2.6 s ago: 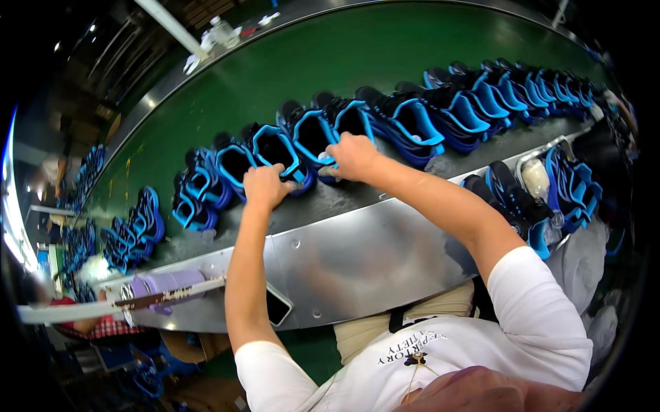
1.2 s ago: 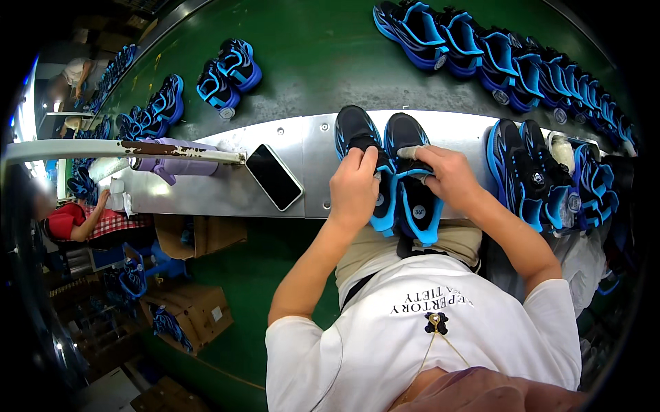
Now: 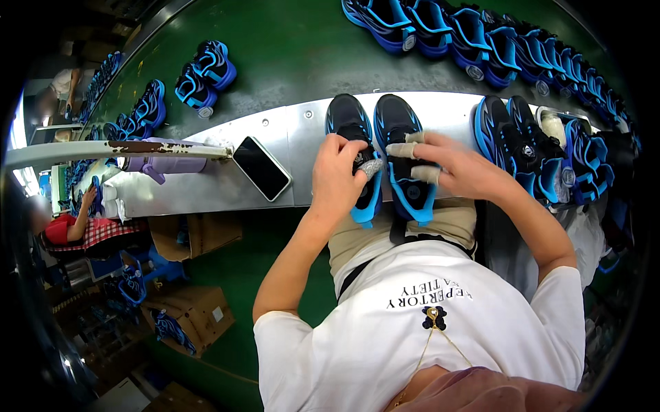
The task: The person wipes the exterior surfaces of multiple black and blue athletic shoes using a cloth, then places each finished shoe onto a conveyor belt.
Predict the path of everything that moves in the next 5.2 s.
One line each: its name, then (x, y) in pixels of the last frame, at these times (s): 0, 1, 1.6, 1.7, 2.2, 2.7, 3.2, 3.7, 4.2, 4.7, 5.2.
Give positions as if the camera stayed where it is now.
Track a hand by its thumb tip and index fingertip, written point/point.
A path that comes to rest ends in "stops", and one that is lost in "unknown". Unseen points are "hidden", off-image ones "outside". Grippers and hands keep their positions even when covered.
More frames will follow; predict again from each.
left hand: (363, 165)/(363, 146) (361, 175)/(369, 145) (364, 168)/(367, 145) (357, 165)/(364, 146) (420, 197)/(428, 185) (420, 199)/(429, 185) (419, 202)/(427, 186) (422, 200)/(430, 188) (409, 171)/(396, 162) (404, 178)/(395, 166) (384, 209)/(390, 194)
right hand: (416, 179)/(399, 157) (418, 180)/(406, 162) (422, 186)/(408, 167) (415, 179)/(400, 156) (423, 179)/(407, 164) (426, 178)/(405, 162) (421, 179)/(405, 160) (415, 173)/(411, 157) (412, 188)/(404, 133) (411, 188)/(406, 131) (418, 175)/(406, 155)

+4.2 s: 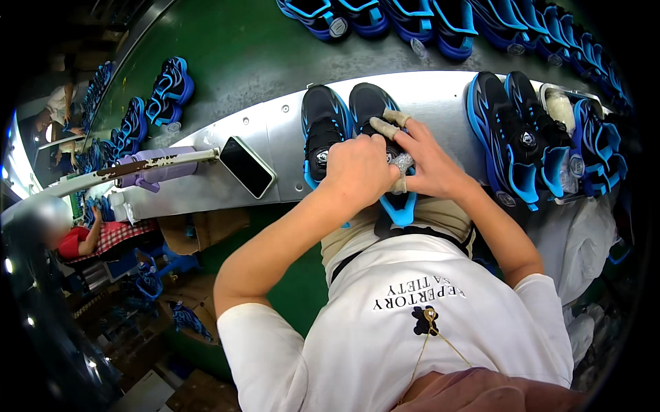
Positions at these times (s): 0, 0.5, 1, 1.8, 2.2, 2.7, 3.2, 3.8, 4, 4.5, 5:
black and blue athletic shoe: (325, 139) (325, 139) (325, 139) (319, 155) (309, 155) (296, 151) (287, 158) (181, 110) (145, 111) stops
black and blue athletic shoe: (384, 149) (383, 150) (382, 150) (383, 150) (380, 152) (379, 152) (379, 152) (247, 85) (199, 53) (183, 72) (183, 72)
black and blue athletic shoe: (315, 16) (315, 16) (315, 16) (315, 16) (315, 16) (315, 16) (315, 16) (315, 16) (315, 16) (263, 122) (296, 160)
black and blue athletic shoe: (362, 14) (362, 14) (362, 14) (362, 14) (362, 14) (362, 14) (362, 14) (362, 14) (301, 9) (352, 104) (367, 140)
left hand: (386, 164)/(373, 154) (381, 171)/(372, 158) (357, 208)/(361, 193) (338, 161)/(336, 136) (338, 169)/(337, 141) (338, 190)/(350, 177) (340, 192)/(348, 176) (256, 111)/(243, 96) (239, 34)/(233, 25) (317, 176)/(322, 160) (323, 160)/(316, 136)
right hand: (389, 183)/(376, 123) (390, 181)/(380, 120) (392, 171)/(378, 148) (383, 138)/(370, 118) (364, 127)/(353, 113) (344, 174)/(314, 168) (326, 174)/(301, 144) (367, 58)/(355, 45) (333, 33)/(325, 6) (407, 153)/(399, 138) (399, 134)/(365, 111)

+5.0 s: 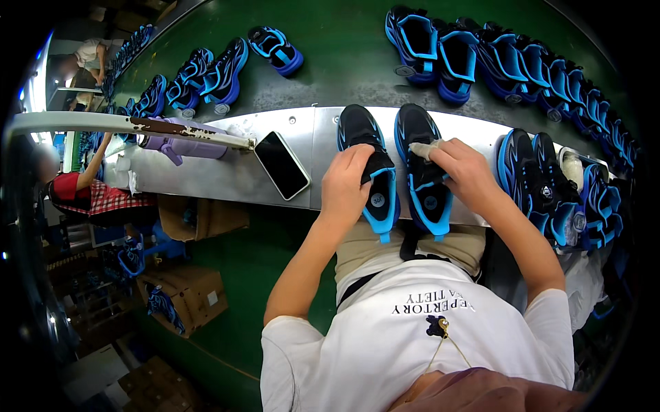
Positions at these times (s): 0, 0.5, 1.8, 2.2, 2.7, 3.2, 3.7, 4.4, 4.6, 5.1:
left hand: (369, 177)/(371, 152) (371, 192)/(383, 177) (374, 195)/(390, 180) (374, 196)/(389, 179) (420, 226)/(427, 213) (434, 214)/(444, 202) (437, 219)/(446, 203) (436, 217)/(447, 206) (434, 215)/(446, 204) (430, 218)/(444, 207)
right hand: (443, 169)/(423, 141) (441, 195)/(427, 169) (433, 202)/(422, 185) (430, 198)/(421, 183) (438, 198)/(428, 171) (436, 196)/(402, 166) (425, 199)/(401, 172) (426, 198)/(404, 169) (439, 200)/(407, 171) (432, 198)/(402, 168)

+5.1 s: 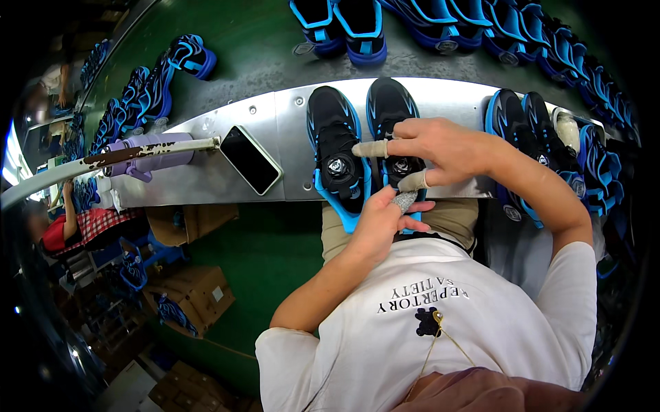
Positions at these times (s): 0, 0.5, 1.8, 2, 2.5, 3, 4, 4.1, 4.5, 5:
black and blue athletic shoe: (337, 157) (337, 157) (337, 161) (337, 161) (340, 160) (328, 166) (319, 163) (320, 163) (317, 164) (311, 169)
left hand: (407, 198)/(422, 184) (386, 216)/(396, 206) (335, 175)/(332, 153) (347, 174)/(355, 148) (353, 189)/(360, 178) (336, 203)/(347, 198) (358, 198)/(371, 183) stops
right hand: (404, 179)/(363, 149) (429, 157)/(431, 107) (394, 167)/(386, 130) (403, 151)/(393, 122) (383, 131)/(366, 111) (355, 158)/(333, 144) (337, 188)/(306, 179) (337, 187)/(309, 174) (345, 185)/(302, 169) (340, 181)/(297, 159)

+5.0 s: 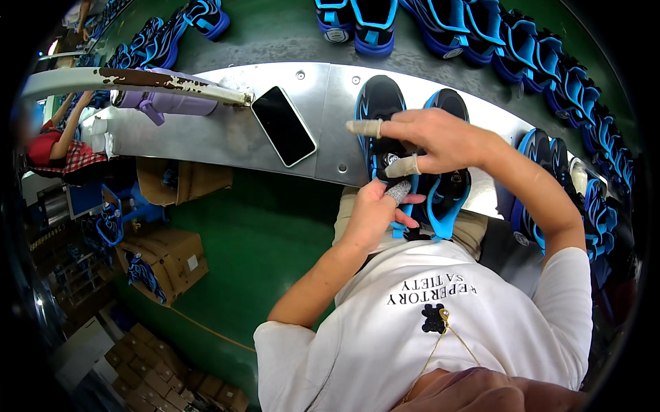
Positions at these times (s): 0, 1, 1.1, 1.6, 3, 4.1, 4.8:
black and blue athletic shoe: (384, 150) (383, 129) (376, 126) outside outside stops
black and blue athletic shoe: (445, 163) (419, 170) (416, 168) outside outside stops
black and blue athletic shoe: (335, 14) outside outside (388, 128) (400, 142) (402, 146) (408, 145)
black and blue athletic shoe: (374, 22) (365, 11) (368, 11) (437, 135) (435, 147) stops
left hand: (399, 191)/(413, 177) (379, 230)/(371, 193) (367, 229)/(359, 189) (308, 18)/(294, 6) (394, 155)/(416, 132) (408, 161)/(416, 133) (461, 199)/(466, 186)
right hand: (395, 170)/(359, 136) (330, 33)/(332, 13) (334, 34)/(335, 16) (429, 209)/(422, 183) (467, 178)/(454, 155) (467, 176)/(458, 160) (475, 183)/(457, 153)

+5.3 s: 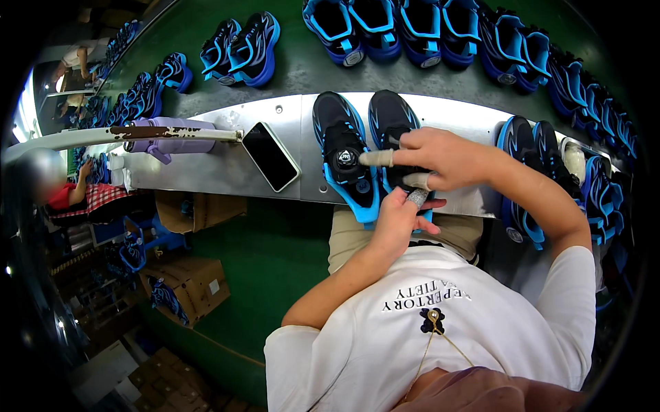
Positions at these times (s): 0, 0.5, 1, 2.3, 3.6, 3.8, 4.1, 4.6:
black and blue athletic shoe: (344, 156) (344, 156) (344, 156) (344, 156) (344, 156) (344, 156) (349, 154) (355, 165)
black and blue athletic shoe: (399, 154) (400, 156) (400, 157) (410, 158) (409, 160) (406, 159) (411, 164) (408, 167)
left hand: (420, 192)/(429, 182) (422, 194)/(430, 184) (421, 198)/(430, 185) (411, 210)/(427, 197) (418, 210)/(432, 197) (419, 209)/(430, 193) (364, 164)/(358, 137) (361, 177)/(370, 151)
right hand: (409, 181)/(369, 157) (402, 181)/(372, 153) (405, 181)/(372, 153) (424, 172)/(388, 125) (420, 181)/(381, 144) (410, 190)/(382, 170) (410, 108)/(399, 83) (323, 116)/(317, 95)

